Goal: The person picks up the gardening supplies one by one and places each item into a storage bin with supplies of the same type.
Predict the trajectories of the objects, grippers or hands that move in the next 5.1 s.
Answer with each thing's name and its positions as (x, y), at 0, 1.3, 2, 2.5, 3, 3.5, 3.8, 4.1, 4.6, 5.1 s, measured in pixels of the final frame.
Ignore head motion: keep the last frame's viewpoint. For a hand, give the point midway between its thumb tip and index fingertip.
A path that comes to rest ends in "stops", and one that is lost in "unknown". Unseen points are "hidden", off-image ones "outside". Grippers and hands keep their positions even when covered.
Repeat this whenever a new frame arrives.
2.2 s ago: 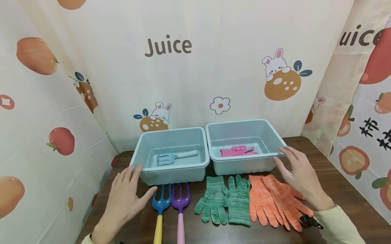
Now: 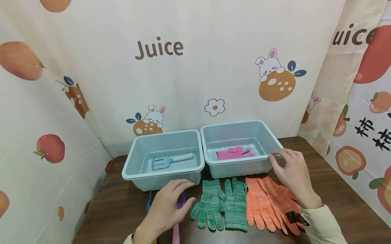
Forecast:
left hand: (195, 195) (209, 212) (206, 218) (203, 217) (205, 207) (205, 206) (205, 205) (205, 204) (205, 202) (204, 200)

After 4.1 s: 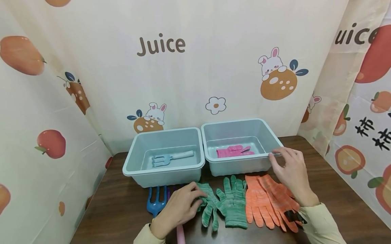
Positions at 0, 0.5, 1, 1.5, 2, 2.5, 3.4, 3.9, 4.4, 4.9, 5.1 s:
green knit gardening glove: (210, 201) (212, 200) (211, 198) (212, 193) (216, 189) (221, 187) (223, 181) (225, 177) (227, 165) (227, 155) (228, 152)
left hand: (205, 201) (205, 199) (204, 197) (206, 192) (209, 188) (213, 184) (216, 175) (217, 168) (219, 157) (219, 150) (219, 148)

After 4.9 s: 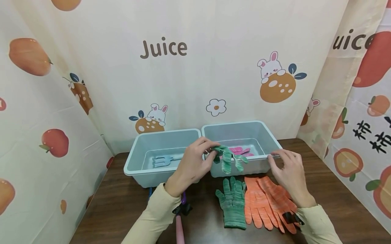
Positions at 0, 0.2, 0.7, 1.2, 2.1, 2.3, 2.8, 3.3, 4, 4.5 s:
green knit gardening glove: (227, 155) (227, 152) (228, 147) (230, 144) (231, 142) (228, 147) (223, 153) stops
left hand: (219, 150) (219, 148) (220, 142) (223, 140) (224, 137) (224, 138) (222, 140) (223, 142) (227, 147) (231, 153)

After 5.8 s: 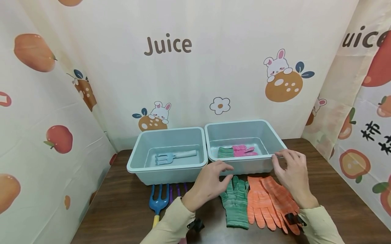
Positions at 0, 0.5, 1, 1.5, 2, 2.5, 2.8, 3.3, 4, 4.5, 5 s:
green knit gardening glove: (236, 202) (236, 202) (236, 202) (236, 202) (239, 202) (239, 204) (238, 204) (242, 201) (245, 198) (244, 194) (242, 186)
left hand: (234, 174) (237, 183) (239, 191) (239, 198) (238, 203) (239, 205) (239, 204) (241, 199) (245, 193) (244, 190) (242, 182)

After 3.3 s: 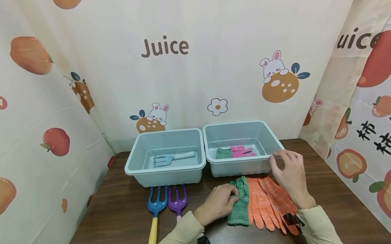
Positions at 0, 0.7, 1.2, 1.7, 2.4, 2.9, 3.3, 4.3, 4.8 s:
green knit gardening glove: (240, 201) (243, 199) (242, 194) (240, 187) (240, 177) (239, 174) (239, 171) (241, 157) (238, 153)
left hand: (239, 199) (243, 194) (242, 190) (240, 183) (238, 174) (237, 171) (238, 168) (240, 154) (236, 150)

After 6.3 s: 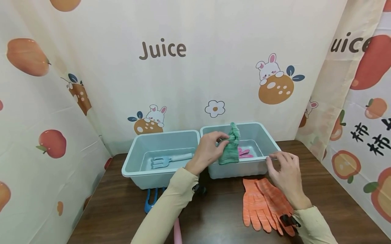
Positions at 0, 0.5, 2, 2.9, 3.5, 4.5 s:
green knit gardening glove: (231, 145) (230, 142) (224, 153) stops
left hand: (230, 140) (228, 136) (225, 145) (227, 153) (232, 158) (236, 171)

